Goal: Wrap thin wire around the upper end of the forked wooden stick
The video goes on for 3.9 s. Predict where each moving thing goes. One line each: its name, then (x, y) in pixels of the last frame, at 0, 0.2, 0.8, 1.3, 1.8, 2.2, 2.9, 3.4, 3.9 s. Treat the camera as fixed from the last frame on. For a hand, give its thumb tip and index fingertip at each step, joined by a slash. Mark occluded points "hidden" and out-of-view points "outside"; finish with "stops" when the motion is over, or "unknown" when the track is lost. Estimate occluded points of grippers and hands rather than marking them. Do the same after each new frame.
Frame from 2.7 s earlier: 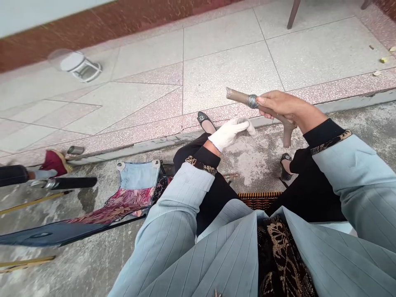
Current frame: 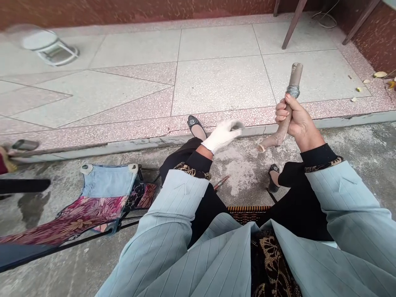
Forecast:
forked wooden stick: (288, 111) (276, 117) (269, 124) (272, 123) (266, 127) (270, 125) (278, 128) (277, 128) (279, 120)
thin metal wire: (243, 127) (252, 126) (250, 123) (251, 123) (250, 126) (248, 130) (239, 130) stops
left hand: (240, 130)/(243, 127) (251, 131)/(253, 118) (247, 127)/(252, 116) (245, 125)/(250, 116) (251, 124)/(250, 123) (248, 134)/(254, 130) (240, 131)/(241, 136) (238, 132)/(240, 132) (239, 130)/(235, 135)
right hand: (282, 88)/(285, 103) (269, 96)/(273, 107) (261, 107)/(265, 112) (263, 108)/(267, 113) (253, 122)/(258, 120) (264, 123)/(265, 119) (264, 126)/(269, 125) (265, 126)/(268, 124) (266, 114)/(272, 113)

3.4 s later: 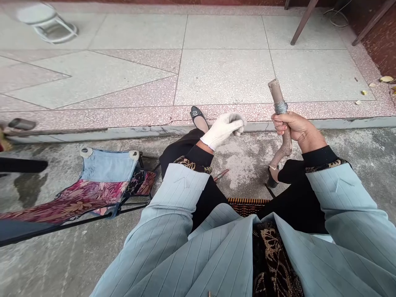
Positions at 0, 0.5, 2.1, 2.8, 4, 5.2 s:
forked wooden stick: (284, 124) (286, 116) (275, 126) (272, 131) (270, 131) (277, 127)
left hand: (244, 124)/(246, 125) (245, 122)/(241, 128) (242, 115)/(241, 117) (245, 117)/(245, 114) (247, 129)/(246, 125) (253, 129)/(248, 129)
right hand: (272, 121)/(275, 119) (274, 109)/(279, 108) (261, 121)/(266, 120) (260, 130)/(263, 129) (261, 125)/(264, 125) (267, 118)/(270, 120)

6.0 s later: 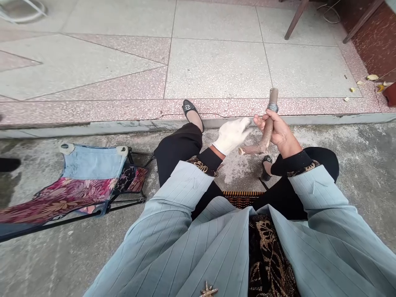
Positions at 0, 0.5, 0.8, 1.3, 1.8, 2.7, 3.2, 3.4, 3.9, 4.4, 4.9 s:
left hand: (252, 129)/(251, 125) (248, 119)/(253, 127) (252, 121)/(251, 128) (247, 129)/(247, 126) (253, 124)/(256, 136) (252, 125)/(249, 136) unknown
right hand: (263, 107)/(268, 115) (258, 119)/(261, 121) (251, 125)/(259, 123) (256, 122)/(262, 123) (260, 122)/(264, 122) (257, 123)/(263, 121) (255, 123)/(259, 123) (254, 122)/(258, 123) (256, 123)/(262, 121) stops

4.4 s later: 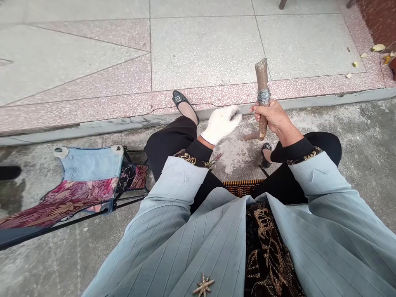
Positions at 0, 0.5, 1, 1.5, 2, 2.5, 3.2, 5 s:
thin metal wire: (242, 114) (245, 112) (242, 111) (246, 116) (245, 116) (242, 114) (242, 111) (215, 110)
left hand: (239, 117)/(240, 115) (245, 114)/(244, 112) (243, 110)/(243, 111) (248, 117)/(247, 122) (245, 122)/(248, 117) (243, 113)/(244, 115) (240, 111)/(243, 108) (213, 106)/(212, 99)
right hand: (249, 108)/(258, 106) (247, 110)/(255, 107) (246, 110)/(254, 106) (245, 111)/(253, 108) (257, 103)/(265, 101) (248, 108)/(255, 106) (260, 106)/(266, 102) (246, 112)/(252, 105)

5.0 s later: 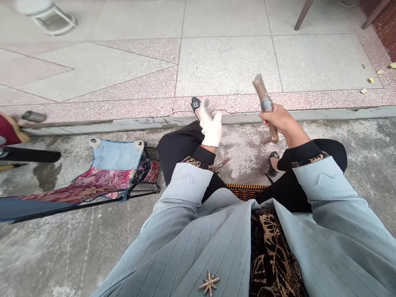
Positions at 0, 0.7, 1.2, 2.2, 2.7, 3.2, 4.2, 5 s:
forked wooden stick: (269, 113) (269, 113) (273, 139) (277, 140) (260, 120) (277, 96) (264, 118) (267, 123)
thin metal wire: (229, 114) (250, 137) (251, 138) (253, 139) (254, 131) (252, 120) (248, 117) (241, 122)
left hand: (228, 110)/(227, 104) (250, 142)/(251, 144) unknown
right hand: (257, 117)/(263, 111) (261, 114)/(266, 111) (269, 145)/(271, 147) (265, 146)/(273, 146) (250, 119)/(256, 119) (274, 80)/(270, 92) (248, 119)/(255, 116) (259, 126)/(259, 126)

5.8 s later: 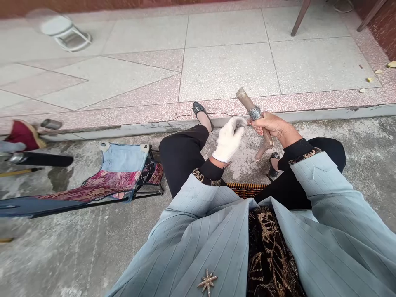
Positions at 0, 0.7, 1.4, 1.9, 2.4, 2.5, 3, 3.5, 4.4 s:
forked wooden stick: (261, 124) (257, 126) (256, 125) (256, 129) (255, 131) (256, 132) (257, 130) (257, 130) (260, 128)
thin metal wire: (244, 125) (247, 133) (245, 134) (245, 129) (243, 131) (244, 131) (233, 127) (237, 131) (233, 128)
left hand: (242, 130)/(245, 124) (252, 136)/(248, 133) (246, 138)/(246, 134) (243, 133)/(247, 126) (242, 136)/(241, 134) (243, 135)/(239, 133) (233, 120)/(232, 129) (238, 137)/(242, 131) (231, 130)/(234, 128)
right hand: (249, 127)/(253, 124) (252, 133)/(252, 130) (249, 135)/(249, 130) (246, 131)/(249, 129) (245, 133)/(248, 132) (246, 133)/(249, 131) (249, 133)/(246, 130) (247, 132)/(246, 130) (251, 129)/(250, 126)

